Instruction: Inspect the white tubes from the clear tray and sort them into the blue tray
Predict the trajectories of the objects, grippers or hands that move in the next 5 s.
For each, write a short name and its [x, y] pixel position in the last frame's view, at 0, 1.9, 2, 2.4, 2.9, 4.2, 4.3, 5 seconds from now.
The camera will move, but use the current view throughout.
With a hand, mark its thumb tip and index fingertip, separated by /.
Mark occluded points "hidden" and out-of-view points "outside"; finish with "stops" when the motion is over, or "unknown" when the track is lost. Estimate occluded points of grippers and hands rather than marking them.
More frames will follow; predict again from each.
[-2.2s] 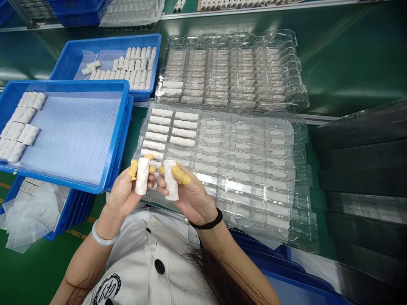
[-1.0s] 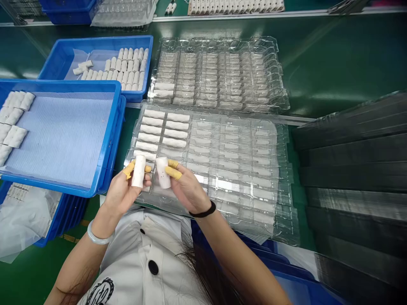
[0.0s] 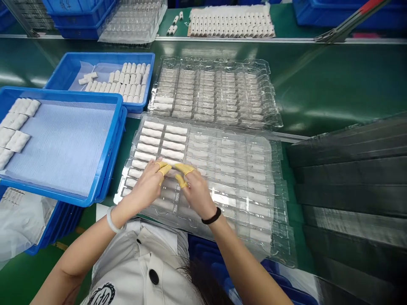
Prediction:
white tube: outside outside outside [86, 197] [121, 196] [121, 200] [125, 194] [132, 184]
white tube: outside outside [4, 161] [103, 190] [135, 191] [140, 202] [146, 198] [151, 185]
right hand: [177, 176]/[172, 166] [170, 178]/[165, 176] [169, 179]/[165, 176] [129, 188]/[123, 174] [139, 199]/[131, 180] [145, 192]/[136, 184] [148, 186]/[139, 177] [153, 174]/[145, 174]

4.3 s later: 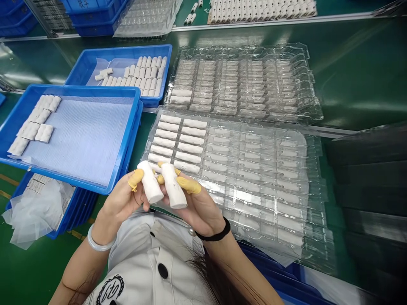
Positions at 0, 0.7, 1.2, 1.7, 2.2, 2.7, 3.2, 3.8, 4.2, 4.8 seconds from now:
white tube: [174, 186] [175, 175] [175, 176] [177, 176] [179, 183] [175, 181] [179, 185] [174, 183] [176, 183] [182, 184]
left hand: [146, 168]/[155, 178] [142, 171]/[156, 167] [142, 172]/[153, 168] [141, 172]/[153, 169] [147, 166]/[162, 164] [142, 163]/[161, 164] [144, 162]/[156, 168] [139, 162]/[159, 162] [145, 163]/[157, 163] [146, 162]/[161, 167]
right hand: [172, 177]/[161, 169] [173, 167]/[166, 166] [173, 165]/[168, 166] [173, 167]/[168, 166] [174, 175]/[166, 171] [183, 165]/[162, 161] [177, 170]/[169, 174] [184, 165]/[163, 160] [180, 169]/[166, 163] [182, 166]/[164, 165]

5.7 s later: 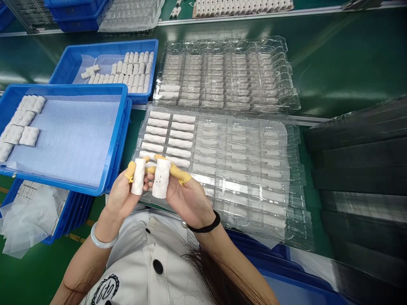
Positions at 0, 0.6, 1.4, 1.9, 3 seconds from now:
white tube: [162, 178] [164, 181] [164, 178] [163, 178] [178, 167]
left hand: [134, 160]/[148, 162] [136, 162]/[150, 165] [138, 161]/[150, 164] [137, 161]/[151, 164] [145, 169]/[151, 168]
right hand: [168, 166]/[158, 157] [167, 168]/[160, 155] [171, 166]/[159, 154] [171, 164]/[160, 158] [175, 171]/[172, 157]

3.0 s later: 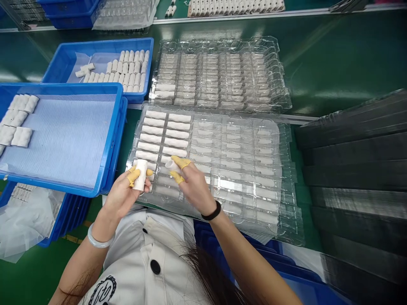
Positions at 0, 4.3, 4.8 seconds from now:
white tube: hidden [115, 176] [124, 181]
white tube: hidden [137, 169] [146, 169]
left hand: [141, 169]/[147, 168] [146, 171]/[144, 165] [152, 169]/[152, 165]

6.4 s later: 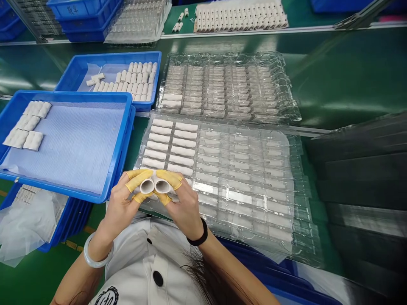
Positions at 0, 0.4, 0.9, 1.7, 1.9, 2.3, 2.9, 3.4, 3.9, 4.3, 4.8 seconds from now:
white tube: [148, 186] [148, 185] [147, 184] [148, 181] [148, 181] [149, 181] [149, 185] [147, 186] [146, 186] [147, 186] [157, 190]
white tube: [163, 186] [164, 185] [169, 184] [169, 182] [169, 182] [170, 182] [176, 186] [174, 188] [171, 189] [176, 189] [171, 188]
left hand: [148, 191]/[154, 174] [151, 192]/[153, 175] [139, 178]/[154, 175] [138, 177]/[152, 173] [138, 177]/[152, 172] [138, 177]/[152, 173] [143, 174]/[153, 171] [140, 170]/[158, 183] [140, 169]/[157, 171] [143, 171]/[156, 170] [171, 207]/[159, 170]
right hand: [156, 187]/[154, 175] [155, 188]/[154, 176] [167, 172]/[158, 174] [169, 172]/[160, 174] [169, 171]/[161, 174] [169, 172]/[160, 175] [174, 176]/[166, 174] [187, 164]/[161, 167] [179, 170]/[159, 172] [179, 174]/[169, 178] [175, 173]/[167, 172]

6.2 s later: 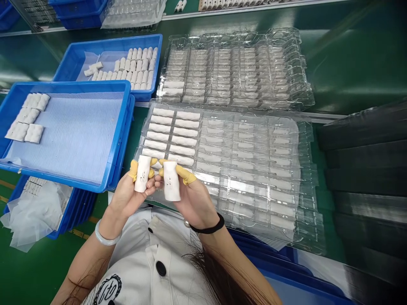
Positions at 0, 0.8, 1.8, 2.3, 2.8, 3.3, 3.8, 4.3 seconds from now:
white tube: [142, 174] [146, 176] [146, 175] [146, 173] [155, 175] [153, 175] [152, 176] [148, 172]
white tube: [171, 180] [171, 178] [171, 176] [169, 176] [170, 171] stops
left hand: [137, 157]/[155, 169] [146, 162]/[157, 169] [142, 160]/[158, 166] [151, 164]/[158, 169] [168, 184]/[162, 163] [165, 188]/[163, 165] [168, 190]/[163, 170] [147, 165]/[155, 167]
right hand: [174, 162]/[162, 163] [174, 162]/[161, 156] [182, 159]/[161, 154] [171, 174]/[162, 155] [174, 163]/[166, 152] [173, 162]/[167, 153] [170, 163]/[167, 152] [179, 158]/[167, 154]

